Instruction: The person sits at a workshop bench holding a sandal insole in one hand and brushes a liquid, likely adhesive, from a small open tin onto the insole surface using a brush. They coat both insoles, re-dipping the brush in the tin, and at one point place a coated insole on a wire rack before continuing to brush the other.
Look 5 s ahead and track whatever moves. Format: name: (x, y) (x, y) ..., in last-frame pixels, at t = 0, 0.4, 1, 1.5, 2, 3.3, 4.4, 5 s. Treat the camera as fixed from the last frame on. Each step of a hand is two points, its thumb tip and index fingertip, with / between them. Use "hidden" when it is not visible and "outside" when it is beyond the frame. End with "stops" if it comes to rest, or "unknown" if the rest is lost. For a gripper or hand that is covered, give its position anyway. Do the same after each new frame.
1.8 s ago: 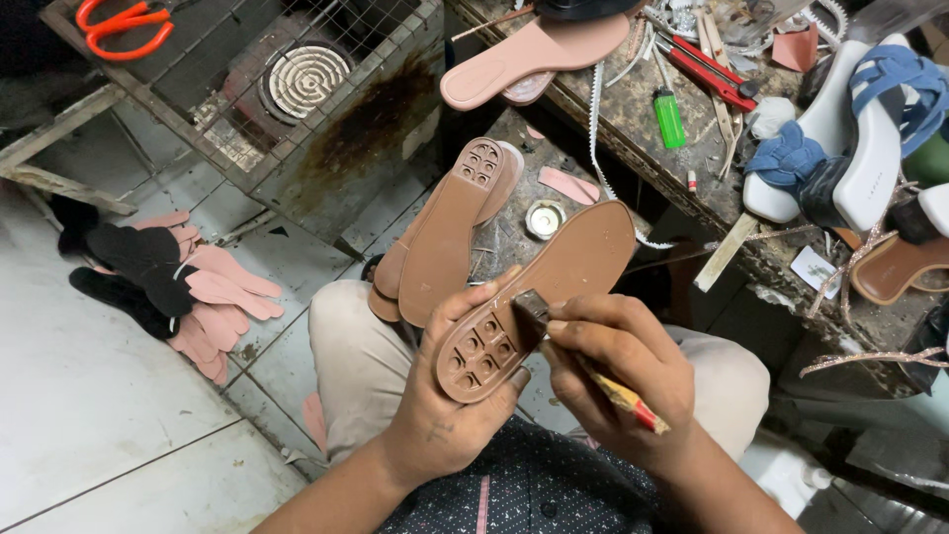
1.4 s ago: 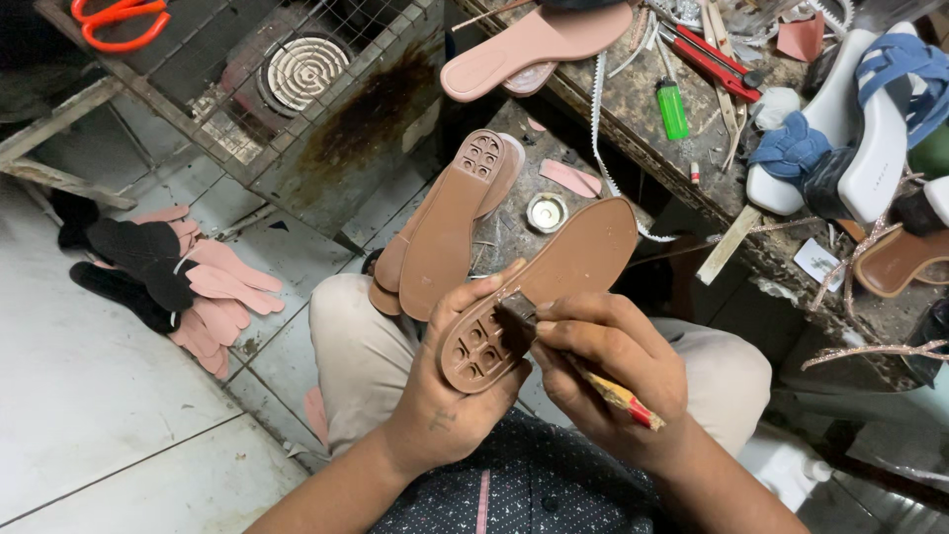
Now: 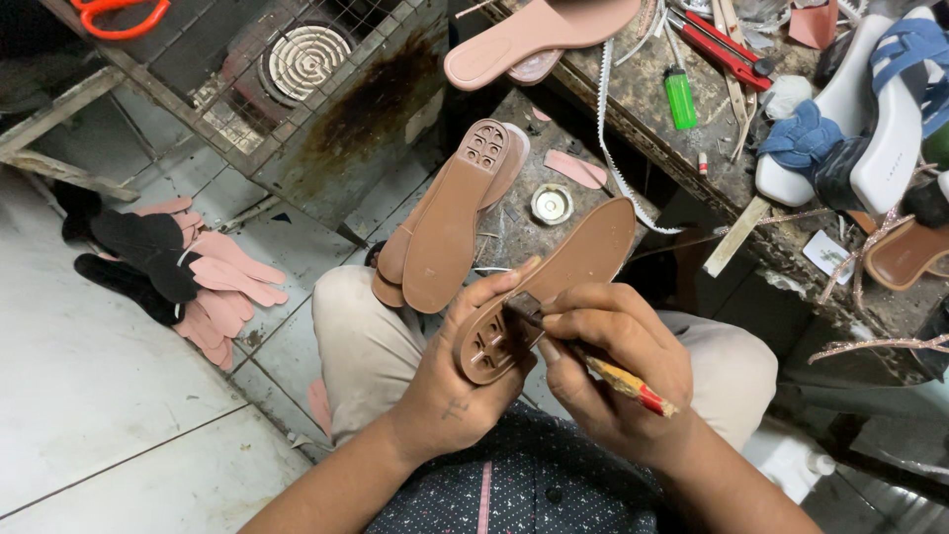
brown sandal sole: (552, 282) (551, 280) (552, 278) (554, 279) (555, 284) (566, 296) (558, 311) (457, 294)
glue brush with red-tipped handle: (590, 359) (600, 341) (602, 317) (607, 326) (576, 357) (567, 381) (602, 359) (655, 222)
left hand: (532, 371)/(516, 281) (528, 368)/(507, 273) (533, 365)/(514, 274) (538, 366)/(519, 273) (541, 367)/(524, 270) (545, 376)/(536, 275) (532, 376)/(532, 282) (387, 282)/(414, 223)
right hand: (544, 342)/(559, 318) (560, 333)/(573, 311) (562, 312)/(577, 296) (561, 323)/(575, 305) (529, 351)/(547, 328) (523, 369)/(536, 344) (580, 345)/(578, 294) (636, 229)/(636, 207)

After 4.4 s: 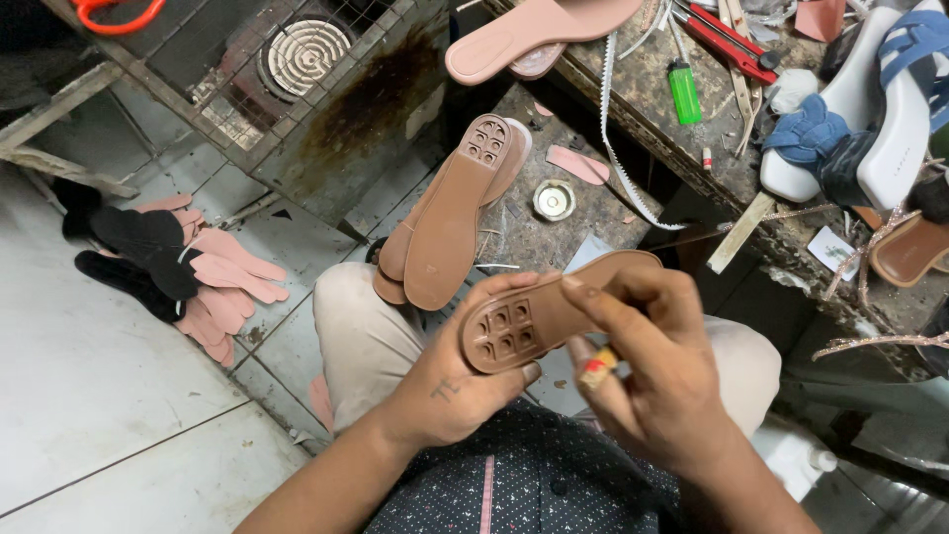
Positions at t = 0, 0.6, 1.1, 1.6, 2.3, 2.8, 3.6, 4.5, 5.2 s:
brown sandal sole: (560, 309) (459, 291) (430, 319) (472, 297) (511, 326) (506, 317) (503, 316) (385, 387) (389, 394)
glue brush with red-tipped handle: (605, 356) (659, 218) (573, 195) (588, 203) (579, 333) (565, 344) (567, 347) (571, 201) (604, 284)
left hand: (535, 373)/(534, 279) (388, 279)/(415, 219) (333, 248)/(392, 223) (397, 289)/(414, 223) (497, 347)/(517, 262) (498, 352)/(515, 265) (492, 342)/(513, 267) (424, 276)/(474, 314) (451, 277)/(507, 282)
right hand: (584, 342)/(581, 291) (640, 225)/(639, 203) (559, 196)/(568, 185) (579, 200)/(583, 188) (548, 342)/(547, 314) (535, 357)/(533, 317) (547, 360)/(538, 331) (562, 204)/(570, 190) (583, 296)/(580, 275)

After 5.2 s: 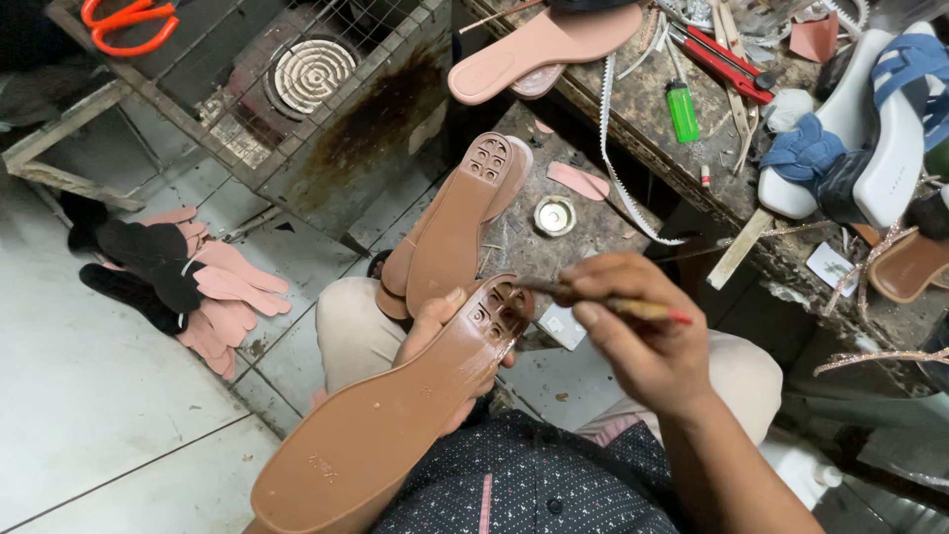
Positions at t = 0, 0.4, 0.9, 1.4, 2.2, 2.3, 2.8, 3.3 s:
glue brush with red-tipped handle: (605, 301) (573, 346) (565, 367) (560, 361) (574, 342) (573, 345) (551, 368) (521, 413)
right hand: (584, 313)/(581, 292) (548, 350)/(544, 325) (534, 359)/(535, 331) (536, 350)/(541, 326) (546, 333)/(555, 312) (545, 334)/(554, 313) (523, 359)/(523, 332) (498, 409)/(495, 380)

